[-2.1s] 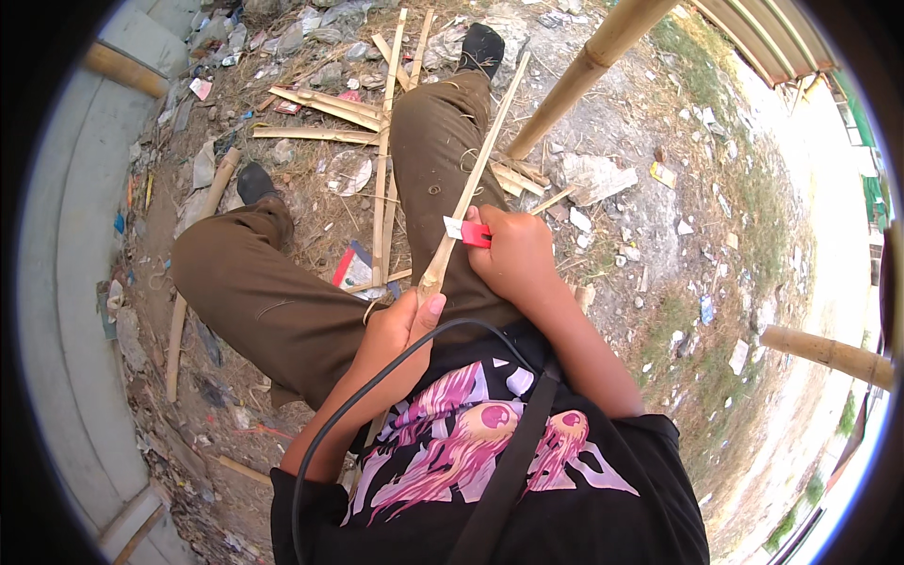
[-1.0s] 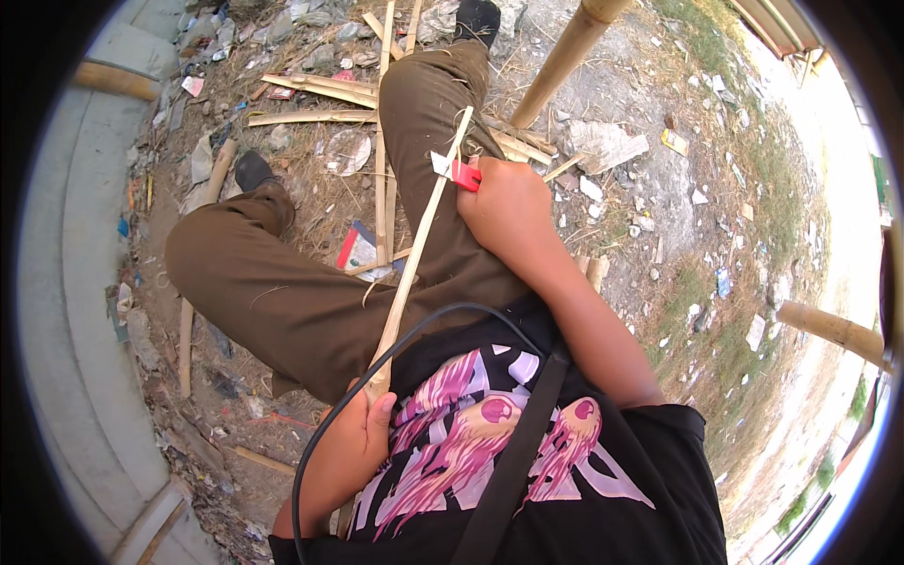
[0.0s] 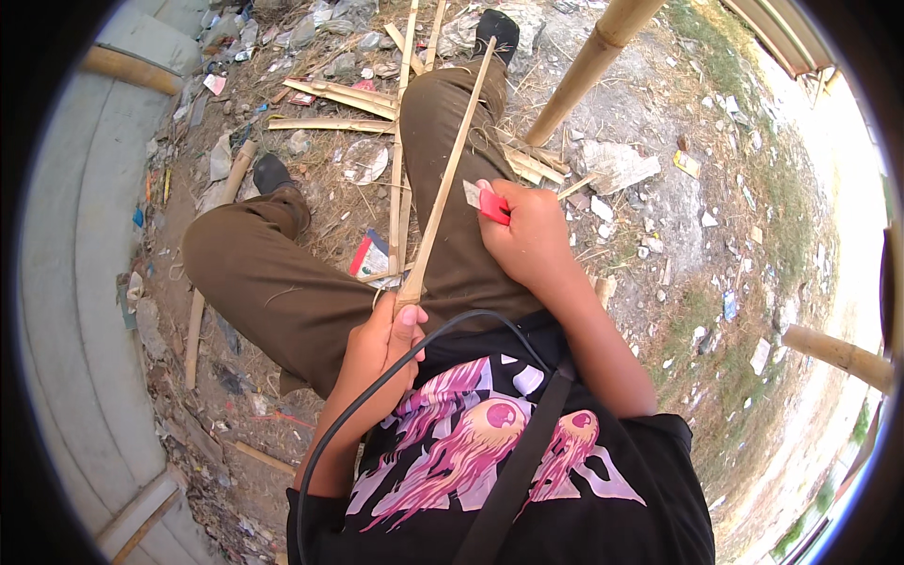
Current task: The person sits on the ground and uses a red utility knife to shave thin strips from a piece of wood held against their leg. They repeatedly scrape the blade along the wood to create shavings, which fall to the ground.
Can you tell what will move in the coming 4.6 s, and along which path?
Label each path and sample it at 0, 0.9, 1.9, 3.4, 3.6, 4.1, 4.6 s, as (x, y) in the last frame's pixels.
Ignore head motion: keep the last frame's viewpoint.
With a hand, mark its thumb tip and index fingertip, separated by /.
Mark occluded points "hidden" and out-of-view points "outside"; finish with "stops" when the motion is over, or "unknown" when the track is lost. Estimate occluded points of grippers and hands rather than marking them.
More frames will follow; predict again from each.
red utility knife: (493, 206) (498, 194) (463, 247) (501, 192) (472, 239) (460, 241) (472, 200)
long thin bamboo strip: (435, 219) (472, 208) (456, 199) (412, 222) (473, 218) (450, 211) (442, 239)
left hand: (414, 308)/(422, 325) (431, 279)/(453, 300) (423, 282)/(440, 307) (400, 333)/(405, 355) (449, 288)/(450, 303) (442, 288)/(426, 296) (427, 339)/(416, 344)
right hand: (480, 194)/(497, 213) (476, 186)/(489, 209) (457, 212)/(475, 234) (483, 180)/(497, 201) (458, 208)/(480, 230) (456, 206)/(472, 232) (469, 182)/(481, 200)

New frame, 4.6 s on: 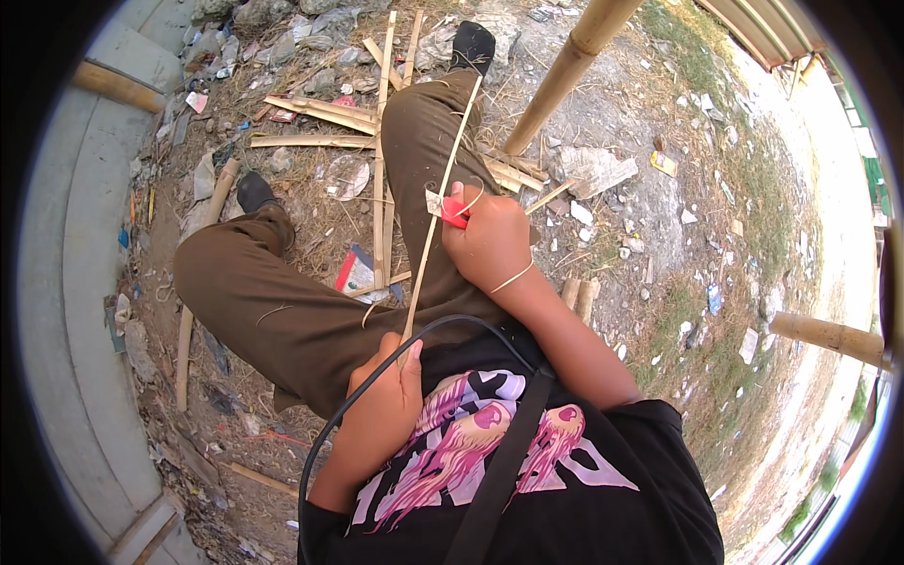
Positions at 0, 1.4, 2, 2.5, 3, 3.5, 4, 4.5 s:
red utility knife: (453, 212) (451, 235) (467, 193) (479, 209) (455, 247) (437, 269) (469, 206) (451, 233)
long thin bamboo strip: (427, 251) (432, 204) (441, 224) (411, 221) (440, 204) (415, 207) (457, 215) (436, 184)
left hand: (417, 350)/(407, 355) (419, 248)/(425, 286) (418, 310)/(422, 344) (393, 323)/(408, 341) (419, 271)/(428, 297) (401, 284)/(414, 309) (439, 318)/(440, 337) (413, 244)/(430, 269)
right hand: (450, 195)/(462, 211) (440, 210)/(457, 230) (460, 183)/(468, 199) (459, 187)/(473, 209) (437, 219)/(455, 244) (420, 234)/(442, 256) (438, 199)/(450, 221) (430, 209)/(452, 231)

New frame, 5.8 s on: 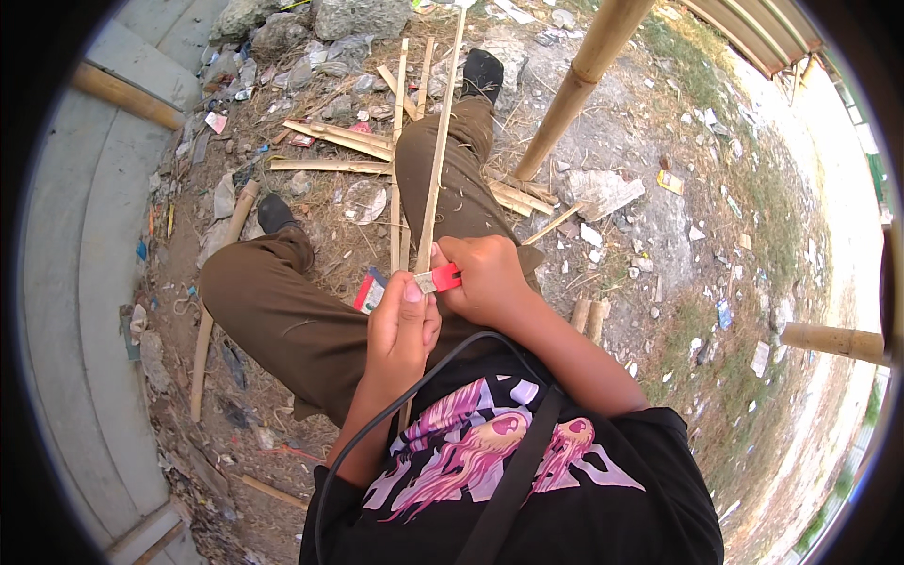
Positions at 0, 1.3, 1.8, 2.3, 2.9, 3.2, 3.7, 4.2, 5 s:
red utility knife: (445, 277) (460, 216) (483, 152) (493, 219) (471, 243) (466, 242) (460, 235) (462, 245) (489, 206)
long thin bamboo strip: (431, 212) (439, 245) (419, 318) (464, 233) (461, 215) (457, 211) (440, 251) (450, 217) (445, 224)
left hand: (410, 281)/(434, 299) (428, 334)/(428, 351) (393, 413)/(389, 432) (449, 276)/(437, 268) (453, 265)/(438, 264) (448, 278)/(430, 278) (428, 317)/(417, 318) (444, 275)/(429, 280) (429, 303)/(426, 305)
right hand: (429, 252)/(450, 268) (455, 199)/(464, 218) (480, 166)/(481, 181) (472, 218)/(482, 226) (456, 216)/(463, 240) (459, 211)/(468, 236) (456, 211)/(472, 228) (449, 218)/(462, 239) (468, 201)/(490, 213)

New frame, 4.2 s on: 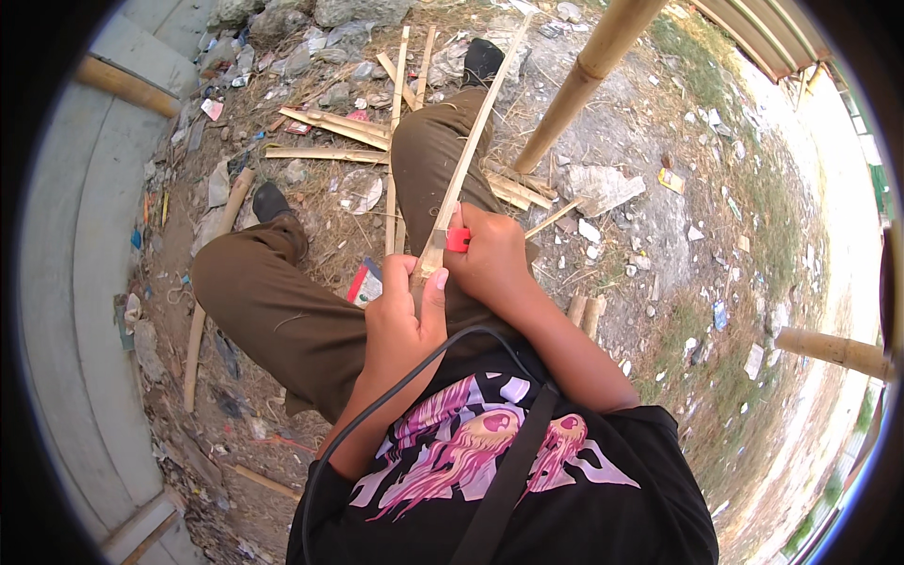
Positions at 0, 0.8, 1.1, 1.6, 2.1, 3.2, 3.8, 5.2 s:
red utility knife: (458, 240) (487, 201) (458, 231) (465, 203) (459, 205) (446, 254) (485, 109) (529, 48)
long thin bamboo strip: (446, 212) (440, 219) (433, 202) (448, 206) (437, 220) (441, 195) (429, 208) (493, 207)
left hand: (439, 273)/(423, 276) (423, 301)/(419, 302) (422, 266)/(424, 271) (437, 281)/(438, 284) (423, 303)/(426, 308) (420, 289)/(424, 287) (415, 321)/(420, 320) (445, 321)/(444, 314)
right hand: (445, 213)/(458, 234) (465, 196)/(488, 208) (445, 212)/(469, 230) (459, 180)/(468, 203) (449, 179)/(464, 199) (432, 222)/(453, 245) (480, 93)/(490, 116) (503, 52)/(509, 83)

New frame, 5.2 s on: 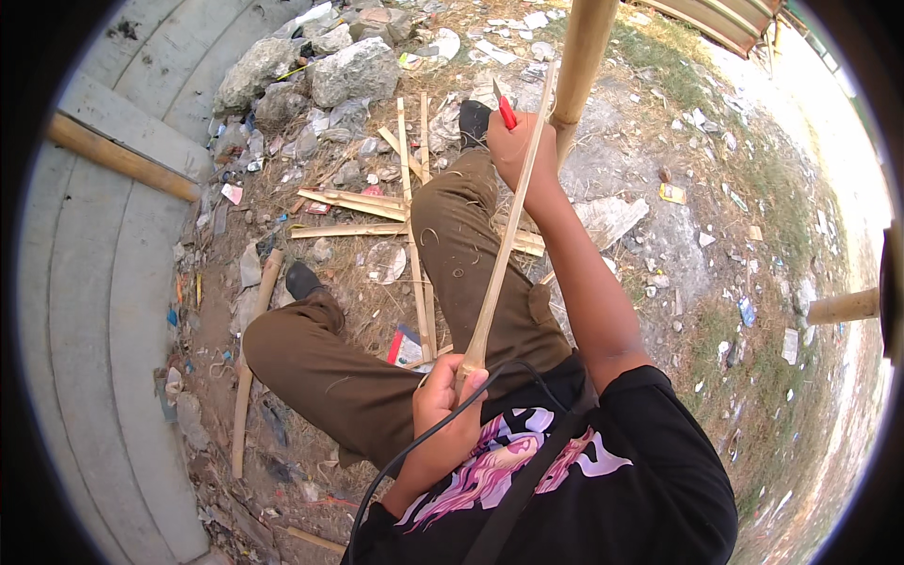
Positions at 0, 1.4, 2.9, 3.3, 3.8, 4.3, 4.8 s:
red utility knife: (507, 112) (448, 330) (443, 327) (441, 336) (415, 288) (560, 24) (511, 291)
long thin bamboo strip: (501, 264) (438, 260) (426, 258) (413, 252) (389, 254) (491, 270) (430, 280)
left hand: (475, 369)/(474, 364) (444, 352)/(442, 343) (435, 356)/(437, 347) (424, 361)/(426, 348) (414, 363)/(419, 357) (465, 375)/(467, 371) (434, 360)/(427, 323)
right hand: (486, 121)/(497, 148) (436, 303)/(460, 300) (435, 306)/(455, 302) (426, 310)/(450, 314) (407, 228)/(431, 249) (528, 36)/(537, 68) (483, 255)/(520, 270)

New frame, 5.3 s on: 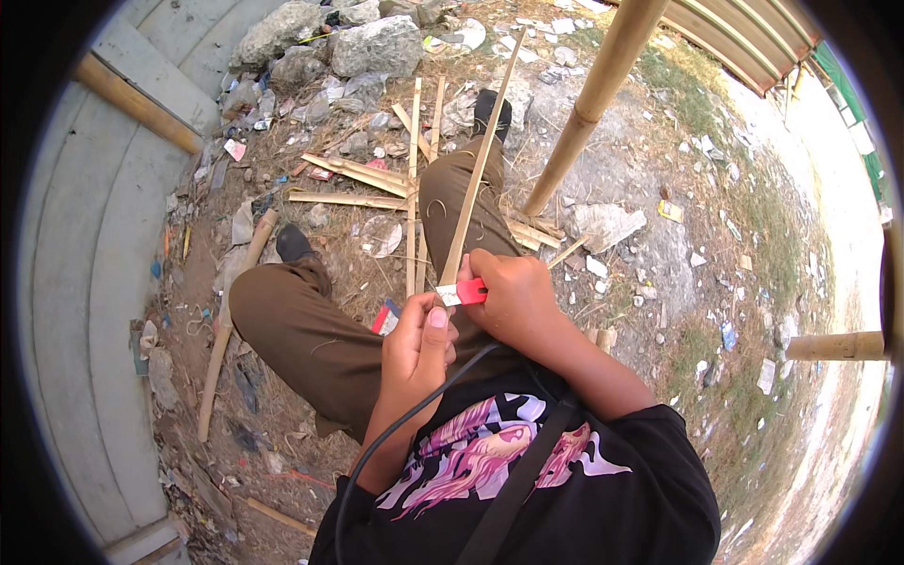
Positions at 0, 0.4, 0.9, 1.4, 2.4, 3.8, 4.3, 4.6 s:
red utility knife: (469, 291) (502, 169) (496, 290) (494, 213) (468, 212) (608, 78) (493, 308) (515, 186)
long thin bamboo strip: (460, 233) (459, 221) (493, 231) (470, 236) (442, 231) (488, 260) (485, 249) (480, 255)
left hand: (437, 309)/(453, 305) (447, 324)/(445, 313) (460, 325)/(462, 317) (456, 333)/(453, 321) (433, 325)/(433, 311) (471, 339)/(460, 323) (470, 337)/(447, 322) (470, 340)/(450, 335)
right hand: (464, 280)/(478, 279) (494, 170)/(506, 176) (479, 267)/(502, 279) (485, 190)/(501, 200) (459, 195)/(470, 196) (567, 77)/(580, 109) (480, 302)/(492, 294) (501, 192)/(516, 198)

